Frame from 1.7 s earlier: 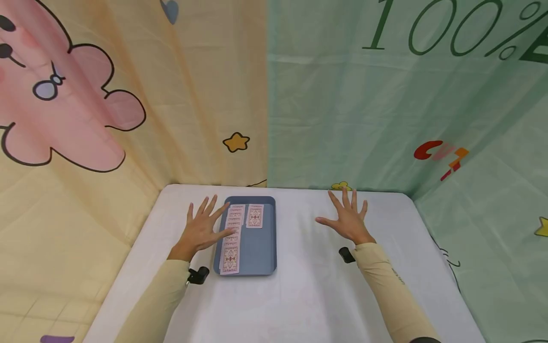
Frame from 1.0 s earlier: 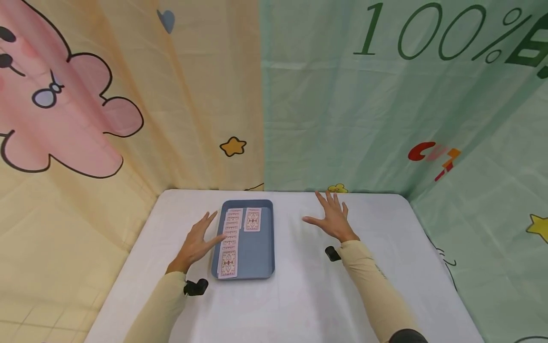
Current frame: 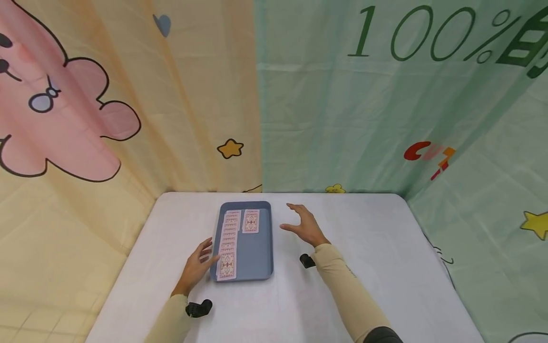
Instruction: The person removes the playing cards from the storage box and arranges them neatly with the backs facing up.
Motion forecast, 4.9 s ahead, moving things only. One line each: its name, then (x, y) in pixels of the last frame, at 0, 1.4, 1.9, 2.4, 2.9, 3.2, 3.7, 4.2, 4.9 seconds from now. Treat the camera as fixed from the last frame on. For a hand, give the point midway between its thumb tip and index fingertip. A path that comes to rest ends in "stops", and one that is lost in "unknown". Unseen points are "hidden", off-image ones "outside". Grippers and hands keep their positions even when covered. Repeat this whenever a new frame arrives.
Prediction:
right hand: (282, 216) (250, 230) (238, 238) (230, 247) (228, 251) (228, 253) stops

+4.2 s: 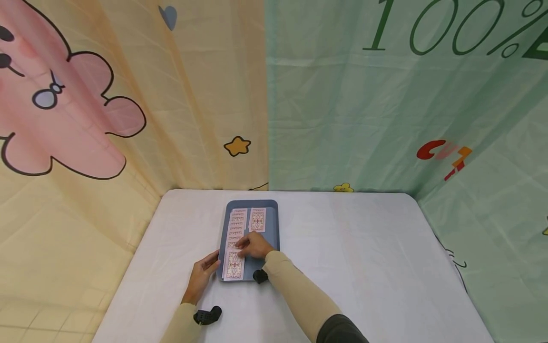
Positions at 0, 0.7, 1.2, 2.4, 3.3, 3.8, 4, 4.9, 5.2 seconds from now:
pink-backed playing card: (234, 265) (234, 264) (239, 260) (279, 226) (296, 216) (296, 220) stops
right hand: (234, 253) (234, 256) (238, 251) (279, 215) (298, 205) (298, 211) stops

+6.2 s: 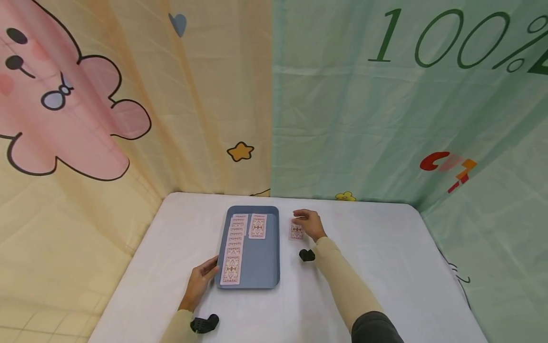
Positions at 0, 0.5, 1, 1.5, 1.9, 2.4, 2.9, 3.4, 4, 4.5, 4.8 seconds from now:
pink-backed playing card: (230, 271) (230, 271) (230, 271) (230, 271) (230, 271) (230, 271) (231, 271) (232, 271) (233, 270) (234, 267) (242, 260)
right hand: (292, 218) (275, 222) (255, 230) (241, 244) (234, 255) (232, 258) (233, 259) (233, 258) (231, 261) (232, 257) (240, 248)

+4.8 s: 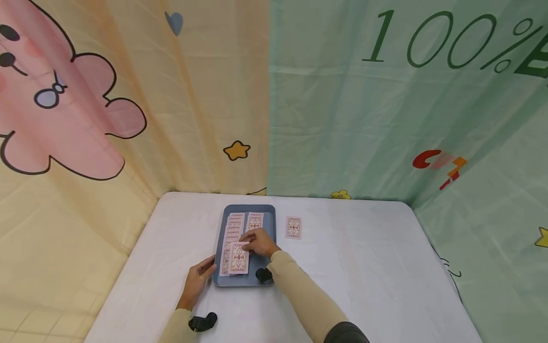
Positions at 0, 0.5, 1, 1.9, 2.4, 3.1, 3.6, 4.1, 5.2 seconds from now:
pink-backed playing card: (239, 258) (256, 245) (270, 237) (300, 227) (313, 226) stops
right hand: (237, 247) (253, 234) (269, 225) (300, 215) (314, 214) (317, 219) (317, 218) (315, 218) (284, 219)

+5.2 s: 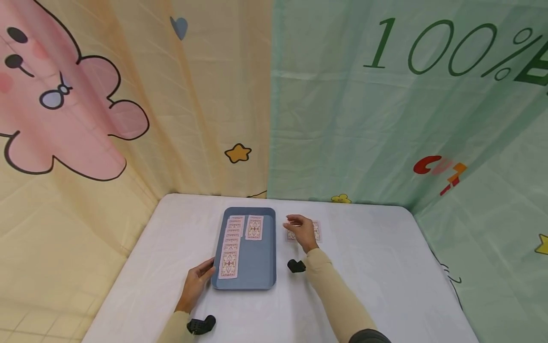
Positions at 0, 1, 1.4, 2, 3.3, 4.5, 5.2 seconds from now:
pink-backed playing card: (229, 264) (229, 264) (229, 264) (229, 264) (229, 265) (245, 251) (261, 244)
right hand: (284, 222) (244, 234) (233, 245) (227, 255) (226, 260) (242, 240) (259, 235)

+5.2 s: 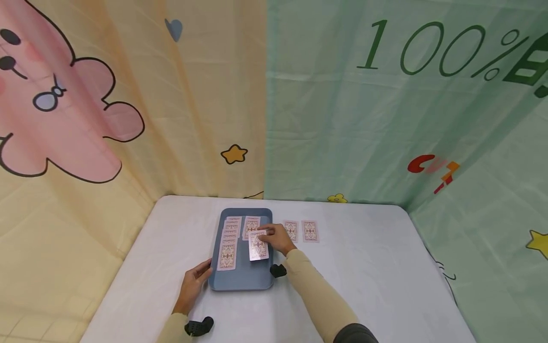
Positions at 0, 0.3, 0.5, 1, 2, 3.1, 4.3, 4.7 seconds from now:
pink-backed playing card: (258, 245) (263, 243) (266, 242) (278, 238) (308, 230) (330, 231) (329, 231) hidden
right hand: (256, 235) (262, 233) (264, 232) (277, 228) (307, 220) (332, 221) (330, 220) (315, 219)

